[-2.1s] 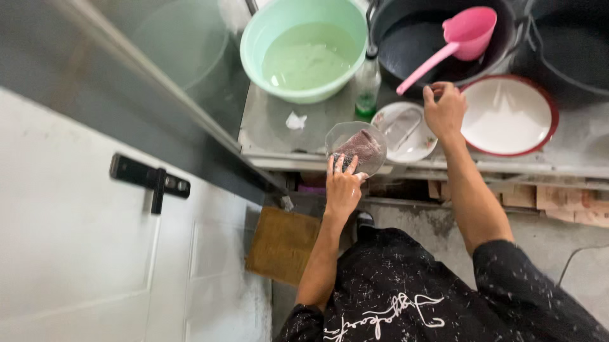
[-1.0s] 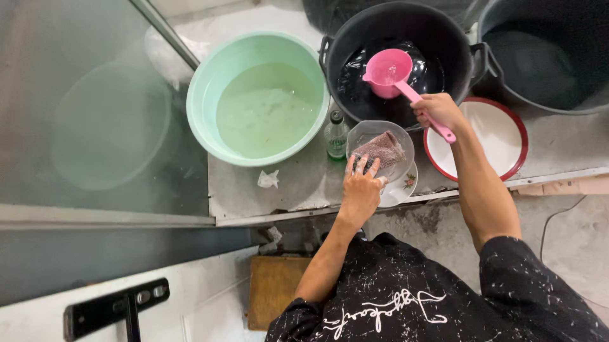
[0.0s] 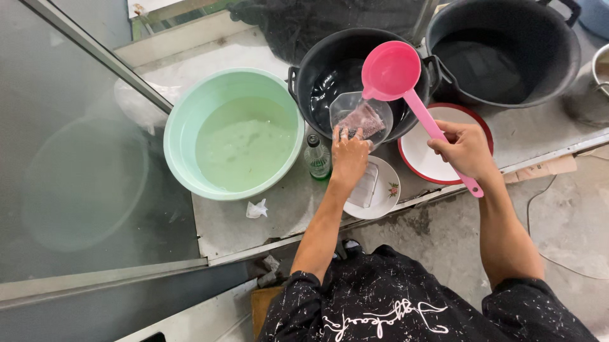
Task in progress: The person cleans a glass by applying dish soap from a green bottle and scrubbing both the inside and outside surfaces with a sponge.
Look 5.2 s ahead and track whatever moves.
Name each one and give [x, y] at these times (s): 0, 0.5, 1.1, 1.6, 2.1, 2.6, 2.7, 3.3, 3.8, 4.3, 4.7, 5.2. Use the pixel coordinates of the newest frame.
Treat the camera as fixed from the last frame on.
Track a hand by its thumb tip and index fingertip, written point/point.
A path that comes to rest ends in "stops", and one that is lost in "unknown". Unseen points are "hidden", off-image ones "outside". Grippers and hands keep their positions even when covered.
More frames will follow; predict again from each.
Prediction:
pink plastic water dipper: [400, 82] [403, 89] [416, 89] [430, 86] [423, 82] [421, 78] [420, 81] [378, 112] [360, 135] [321, 154] [282, 154] [282, 154]
clear plastic bowl: [361, 119] [360, 118] [370, 107] [371, 108] [371, 112] [367, 112] [367, 111] [358, 154] [340, 203] [303, 225] [287, 227] [289, 229]
brownish-pink sponge: [364, 120] [365, 120] [370, 113] [375, 108] [376, 111] [371, 109] [370, 109] [357, 153] [332, 203] [296, 226] [281, 226] [283, 228]
green dish soap bottle: [317, 159] [317, 159] [317, 159] [317, 159] [317, 159] [317, 159] [317, 159] [317, 159] [317, 159] [317, 159] [317, 159] [312, 178]
left hand: [366, 149]/[369, 144] [366, 144]/[366, 140] [373, 125]/[372, 126] [370, 133]/[371, 134] [372, 141]/[371, 136] [371, 143]/[370, 140] [371, 143]/[371, 140] [365, 183]/[367, 182] [364, 225]/[366, 223] [335, 243]/[338, 238] [314, 239]/[317, 234] [321, 238]/[321, 233]
right hand: [432, 142]/[426, 122] [433, 152]/[429, 133] [434, 158]/[431, 137] [433, 156]/[431, 135] [428, 149]/[427, 130] [429, 145]/[426, 133] [430, 136]/[425, 134] [413, 122]/[401, 129] [410, 168]/[400, 171] [360, 201]/[360, 199] [326, 193]/[342, 168] [311, 192]/[317, 168]

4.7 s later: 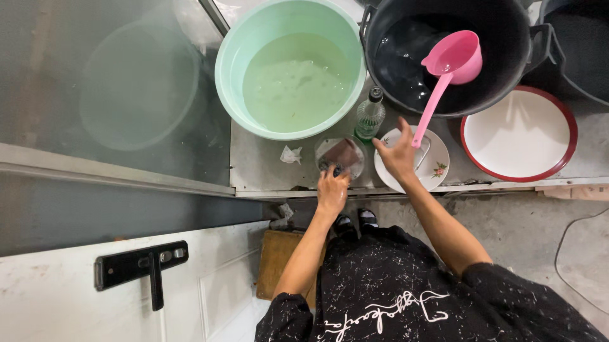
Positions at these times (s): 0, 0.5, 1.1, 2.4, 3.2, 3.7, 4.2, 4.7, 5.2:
brownish-pink sponge: [341, 154] [339, 158] [336, 156] [336, 156] [336, 156] [336, 156] [336, 156] [336, 156] [314, 147]
green dish soap bottle: [369, 116] [371, 118] [388, 135] [404, 114] [399, 118] [394, 123] [371, 121] [365, 125] [367, 113]
left hand: [345, 183]/[348, 179] [350, 184]/[352, 179] [353, 184]/[352, 183] [363, 188]/[353, 185] [360, 185]/[355, 181] [353, 183]/[349, 180] [341, 183]/[337, 182] [331, 177]/[324, 163] [340, 177]/[333, 152]
right hand: [374, 140]/[402, 118] [360, 134]/[375, 110] [385, 147]/[375, 120] [399, 127]/[376, 118] [397, 124]/[375, 119] [393, 138]/[373, 114] [369, 140]/[370, 104] [365, 140]/[364, 108] [355, 130]/[371, 101]

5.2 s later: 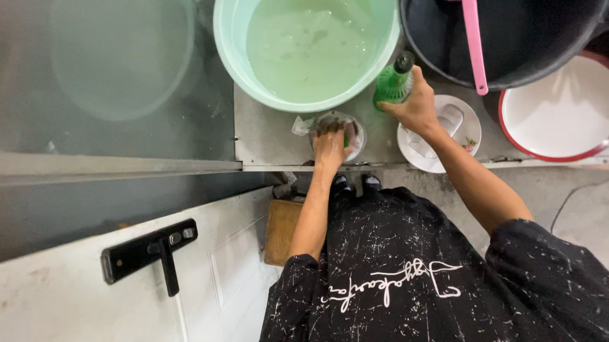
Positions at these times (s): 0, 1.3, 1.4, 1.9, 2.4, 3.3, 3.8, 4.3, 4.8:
brownish-pink sponge: [341, 131] [329, 127] [328, 129] [332, 123] [332, 123] [331, 127] [330, 128] [334, 121] [331, 126]
left hand: [353, 151]/[346, 123] [339, 148]/[330, 122] [338, 157]/[326, 132] [326, 142]/[326, 139] [320, 141]/[321, 125] [316, 140]/[318, 130] [316, 139]/[317, 129] [319, 140]/[320, 130] [316, 139]/[314, 127]
right hand: [379, 102]/[401, 69] [331, 136]/[335, 125] [330, 138]/[333, 120] [334, 129]/[334, 122] [326, 147]/[329, 120] [325, 149]/[318, 129] [323, 138]/[330, 140] [334, 146]/[331, 140] [323, 138]/[328, 139]

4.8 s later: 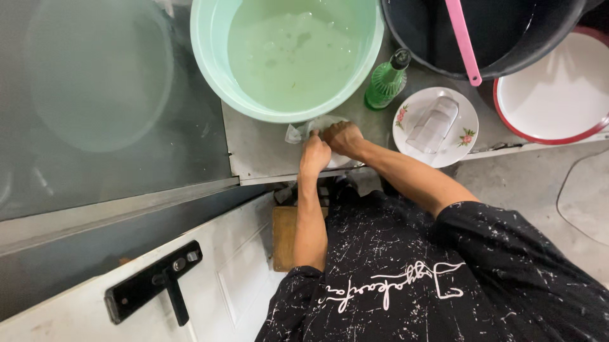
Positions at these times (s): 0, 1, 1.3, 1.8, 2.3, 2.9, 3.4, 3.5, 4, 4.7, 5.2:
brownish-pink sponge: [334, 131] [328, 128] [326, 130] [397, 117] [452, 118] [469, 120] [496, 121] [500, 123] [455, 129] [469, 125] [453, 121]
clear drinking glass: [427, 133] [427, 133] [427, 133] [431, 133] [435, 133] [437, 134] [434, 129] [436, 127] [424, 121] [448, 120] [452, 113]
clear drinking glass: [443, 110] [443, 110] [443, 110] [443, 110] [439, 115] [452, 113] [470, 112] [478, 109] [445, 117] hidden hidden
left hand: [320, 142]/[318, 129] [312, 128]/[312, 124] [308, 126]/[312, 123] [379, 131]/[370, 120] [428, 153]/[407, 114] [424, 155]/[405, 114] [424, 151]/[414, 116] [424, 148]/[413, 114] [421, 140]/[396, 111] [427, 128]/[422, 99] [432, 110]/[429, 93]
right hand: [327, 139]/[332, 140] [325, 141]/[332, 140] [319, 139]/[316, 132] [386, 128]/[378, 105] [434, 116]/[452, 102] [441, 118]/[461, 103] [469, 115]/[490, 107] [471, 115]/[497, 107] [426, 130]/[458, 111] [450, 139]/[481, 102] [457, 121]/[461, 96]

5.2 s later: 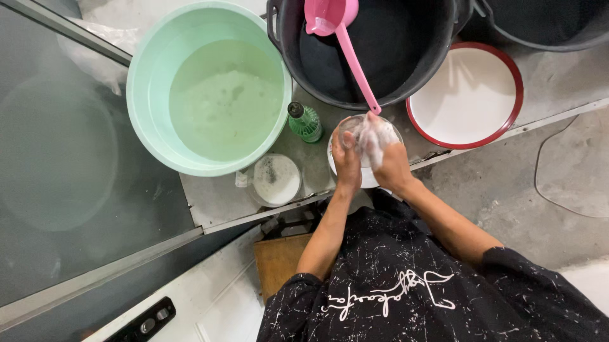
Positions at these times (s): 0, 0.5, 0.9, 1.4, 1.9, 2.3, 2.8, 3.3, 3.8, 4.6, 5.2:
left hand: [348, 135]/[351, 119] [338, 133]/[354, 119] [335, 134]/[350, 120] [336, 134]/[354, 122] [345, 134]/[348, 120] [336, 134]/[346, 120] [342, 135]/[348, 121] [350, 133]/[336, 111] [352, 135]/[352, 116] [340, 133]/[350, 119] [369, 154]/[355, 117]
right hand: [375, 138]/[374, 116] [378, 130]/[370, 120] [359, 146]/[365, 113] [360, 146]/[363, 116] [372, 132]/[362, 117] [357, 149]/[353, 120] [360, 147]/[361, 116] [379, 134]/[378, 109] [367, 145]/[365, 116] [370, 135]/[367, 109] [357, 147]/[357, 113]

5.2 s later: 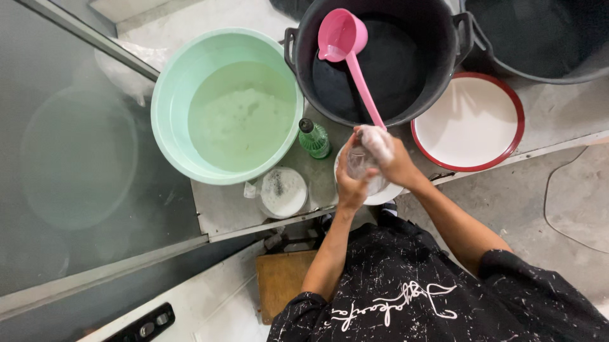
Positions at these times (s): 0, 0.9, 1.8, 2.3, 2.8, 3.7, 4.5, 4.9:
brownish-pink sponge: [376, 143] [393, 150] [378, 163] [401, 156] [399, 164] [393, 153] [403, 144] [403, 138]
clear drinking glass: [360, 160] [364, 163] [364, 169] [374, 166] [369, 167] [364, 163] [375, 157] [374, 156]
left hand: [369, 166]/[357, 133] [388, 175]/[374, 141] [393, 185]/[377, 155] [398, 179]/[371, 144] [395, 177]/[367, 144] [391, 170]/[362, 143] [363, 171]/[360, 140] [369, 154]/[367, 130]
right hand: [359, 160]/[359, 129] [375, 148]/[373, 150] [363, 170]/[360, 162] [393, 142]/[381, 144] [377, 173]/[382, 159] [388, 143]/[384, 148] [410, 126]/[391, 128] [405, 124]/[388, 135]

